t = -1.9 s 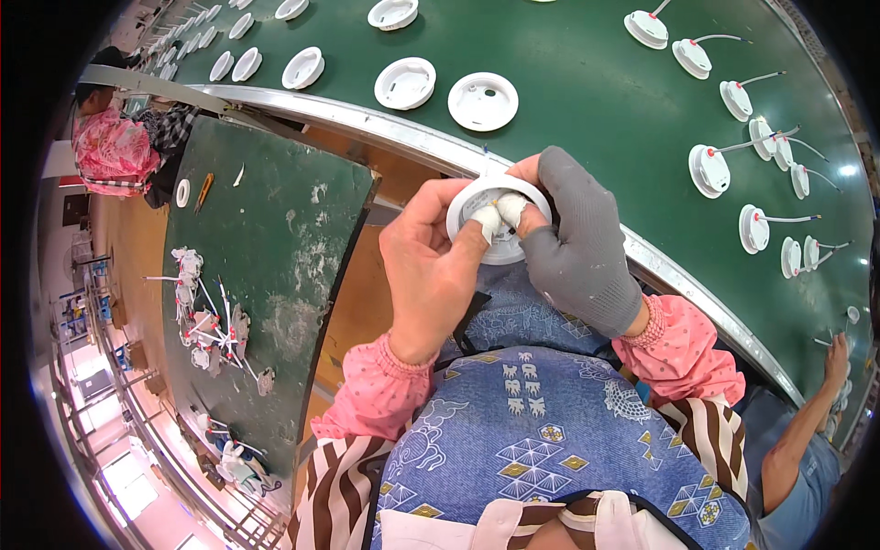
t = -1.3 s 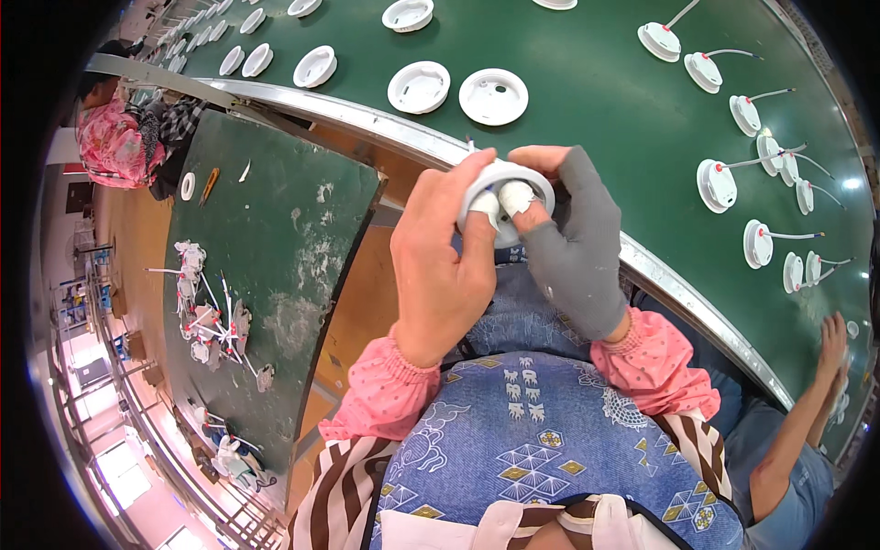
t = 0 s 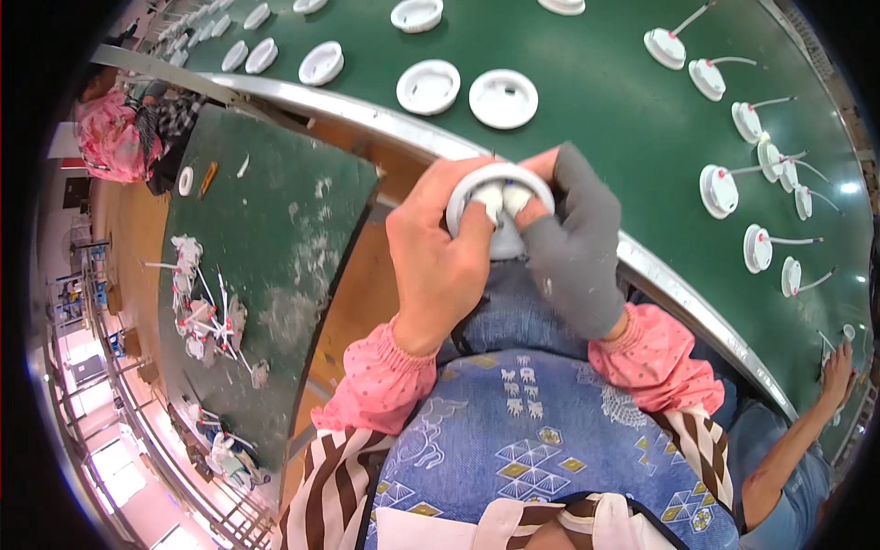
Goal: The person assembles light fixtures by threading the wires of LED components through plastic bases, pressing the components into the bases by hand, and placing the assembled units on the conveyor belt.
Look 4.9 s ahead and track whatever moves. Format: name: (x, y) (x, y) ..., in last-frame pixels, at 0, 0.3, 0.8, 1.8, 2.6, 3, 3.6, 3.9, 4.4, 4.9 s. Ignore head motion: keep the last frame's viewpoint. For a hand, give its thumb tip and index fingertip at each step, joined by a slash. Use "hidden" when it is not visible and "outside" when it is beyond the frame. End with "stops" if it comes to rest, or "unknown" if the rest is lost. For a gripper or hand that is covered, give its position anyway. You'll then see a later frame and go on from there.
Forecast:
white round light base with LED board and wire: (500, 210) (512, 157) (524, 168) (711, 146) (702, 169) stops
LED board with white wire and red grommet: hidden hidden hidden hidden (198, 287) (191, 323) (361, 286) (453, 256) (535, 236) (601, 235)
left hand: (476, 208)/(492, 170) (498, 192)/(480, 127) (481, 189)/(484, 121) (222, 258)/(215, 250) (208, 289)/(201, 295) (166, 306)/(163, 297) (294, 214)/(279, 165) (328, 161)/(302, 120) (411, 163)/(391, 104) (462, 197)/(472, 187)
right hand: (522, 202)/(515, 182) (531, 156)/(526, 148) (536, 174)/(533, 136) (718, 160)/(724, 137) (618, 216)/(594, 175) (581, 229)/(555, 199) (403, 280)/(342, 265) (479, 246)/(455, 223) (548, 227)/(529, 211) (612, 222)/(594, 214)

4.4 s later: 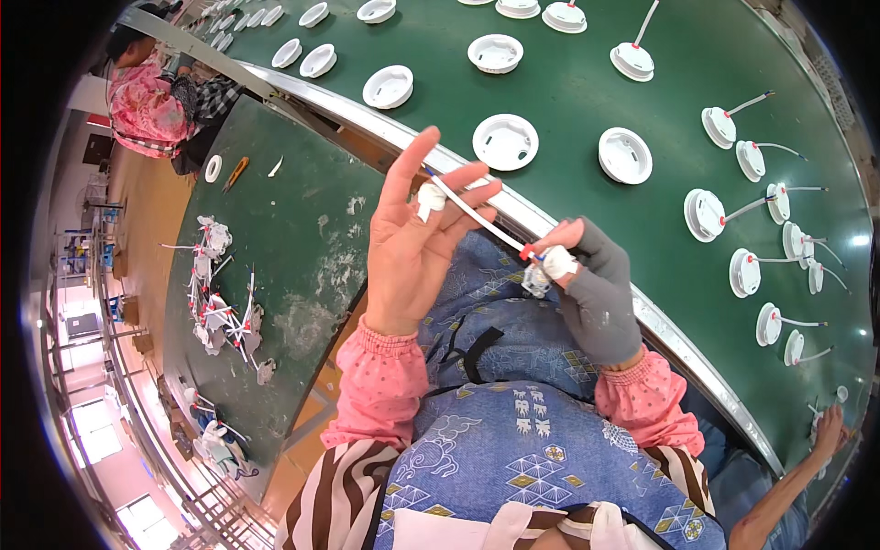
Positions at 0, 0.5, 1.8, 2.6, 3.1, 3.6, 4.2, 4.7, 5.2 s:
white round plastic base: (624, 155) (624, 155) (618, 208) (625, 248) (629, 255) (625, 264) (609, 302) (604, 295) (605, 312)
LED board with white wire and red grommet: (539, 272) (599, 275) (701, 321) (654, 257) (639, 270) (624, 277) (604, 308) (601, 298) (632, 299)
left hand: (436, 195)/(421, 134) (477, 228)/(487, 220) (597, 239)/(623, 166) (590, 277)/(651, 210) (605, 293)/(657, 215) (597, 308)/(657, 232) (551, 280)/(638, 215) (554, 287)/(602, 237) (556, 311)/(580, 310)
right hand: (552, 265)/(536, 249) (610, 265)/(595, 256) (705, 318)/(698, 309) (652, 268)/(660, 244) (647, 277)/(650, 247) (613, 298)/(639, 268) (615, 323)/(631, 307) (597, 327)/(607, 263) (605, 357)/(610, 270)

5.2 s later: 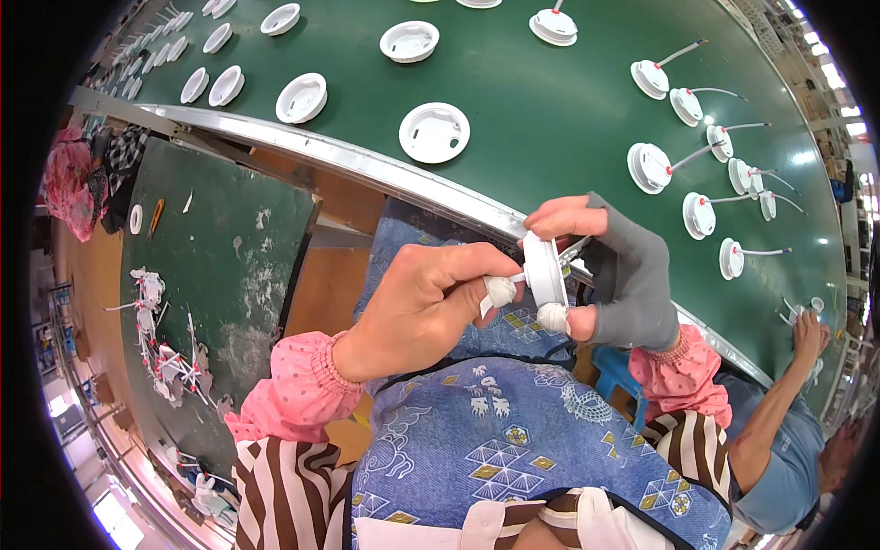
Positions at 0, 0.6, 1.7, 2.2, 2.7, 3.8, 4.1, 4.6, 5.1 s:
white round plastic base: (545, 272) (528, 264) (521, 251) (486, 230) (463, 207) (464, 226) (461, 226) (463, 211) (462, 241)
LED board with white wire and red grommet: (572, 253) (549, 245) (542, 236) (489, 234) (464, 214) (465, 227) (463, 229) (462, 211) (464, 245)
left hand: (491, 283)/(518, 277) (485, 276)/(502, 268) (465, 265)/(480, 239) (455, 258)/(451, 188) (442, 242)/(423, 175) (447, 222)/(437, 189) (442, 216)/(438, 183) (440, 216)/(441, 168) (449, 230)/(450, 198)
right hand: (556, 321)/(540, 226) (534, 309)/(511, 224) (524, 294)/(510, 206) (538, 256)/(530, 199) (501, 223)/(503, 216) (497, 214)/(480, 181) (488, 213)/(478, 186) (489, 199)/(484, 175) (479, 224)/(470, 204)

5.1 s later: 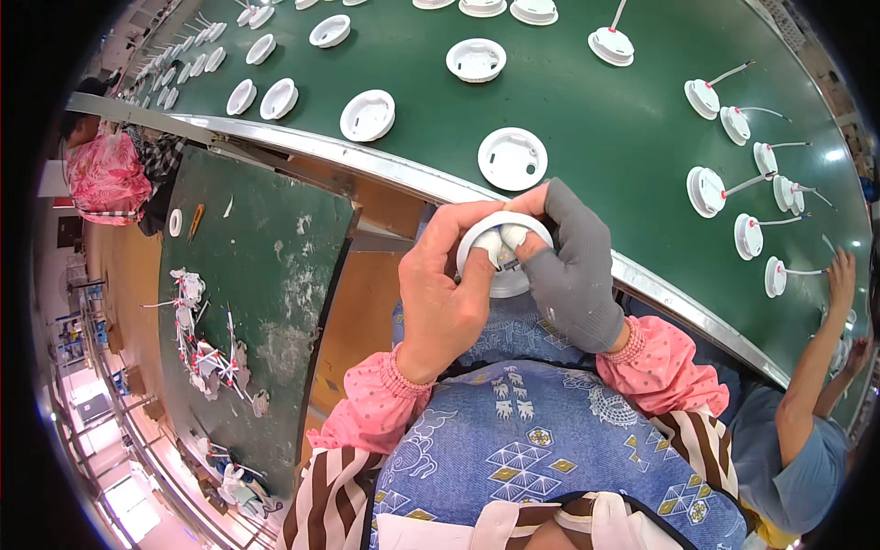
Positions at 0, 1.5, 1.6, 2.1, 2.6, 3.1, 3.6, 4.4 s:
white round plastic base: (505, 254) (539, 230) (542, 242) (529, 257) (523, 250) (542, 233) (543, 262) (695, 166)
left hand: (491, 244)/(492, 210) (482, 244)/(505, 231) (484, 243)/(506, 226) (472, 246)/(494, 242) (463, 242)/(485, 235) (419, 258)/(433, 235) (416, 221)/(428, 212) (307, 256)/(305, 246)
right hand: (522, 237)/(513, 216) (552, 246)/(516, 166) (560, 266)/(521, 156) (537, 305)/(503, 217) (523, 283)/(496, 206) (566, 257)/(516, 187) (577, 276)/(515, 217) (716, 193)/(728, 170)

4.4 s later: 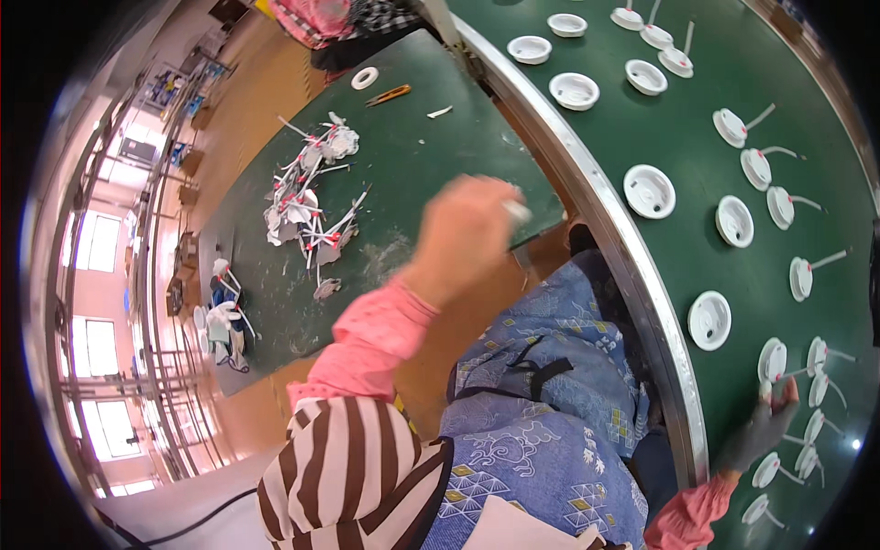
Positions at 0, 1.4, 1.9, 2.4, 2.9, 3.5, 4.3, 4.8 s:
white round plastic base: (710, 320) (710, 320) (710, 320) (710, 320) (710, 320) (710, 320) (710, 320) (706, 341)
LED board with white wire and red grommet: hidden (624, 314) (651, 318) (661, 334) (684, 357) (713, 405) (761, 464) (758, 457)
left hand: (500, 210)/(504, 201) (594, 305)/(619, 289) (615, 311)/(624, 313) (624, 319)/(648, 303) (627, 324)/(646, 322) (637, 325)/(645, 329) (689, 313)/(745, 310) (679, 340)/(740, 336)
right hand: (772, 391)/(791, 381) (627, 334)/(641, 287) (670, 332)/(658, 308) (674, 352)/(657, 328) (693, 376)/(681, 346) (719, 428)/(718, 399) (758, 475)/(766, 447) (759, 465)/(763, 439)

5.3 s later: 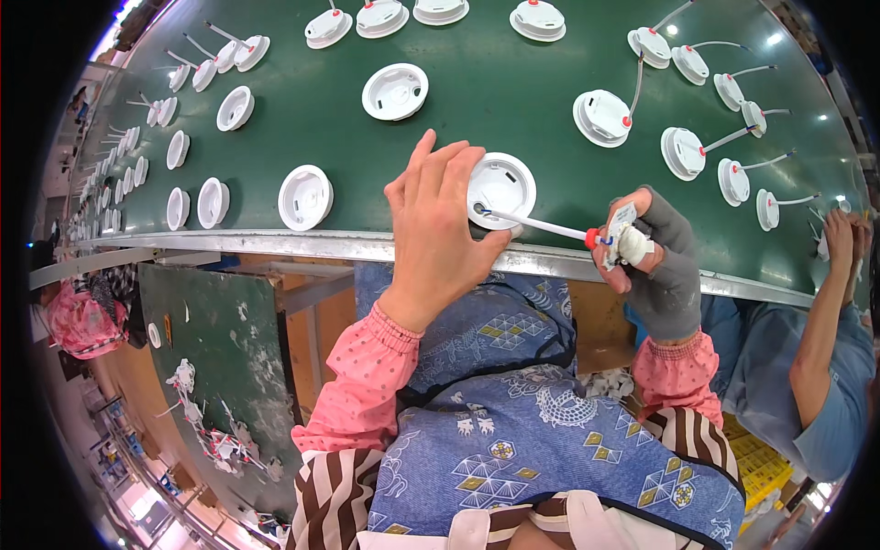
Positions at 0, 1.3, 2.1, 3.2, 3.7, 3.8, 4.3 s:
white round plastic base: (499, 191) (502, 196) (524, 221) (506, 243) (463, 287) (450, 285) (461, 277)
LED board with white wire and red grommet: (620, 235) (582, 245) (532, 236) (517, 254) (472, 289) (455, 289) (471, 261)
left hand: (497, 229)/(478, 153) (488, 233)/(487, 151) (526, 267)/(518, 167) (461, 290)/(455, 161) (406, 317)/(377, 202) (403, 319)/(373, 209) (406, 308)/(433, 297)
right hand: (631, 241)/(611, 220) (591, 251)/(582, 229) (559, 255)/(548, 216) (549, 276)/(535, 250) (478, 325)/(419, 251) (467, 332)/(405, 256) (465, 329)/(429, 241)

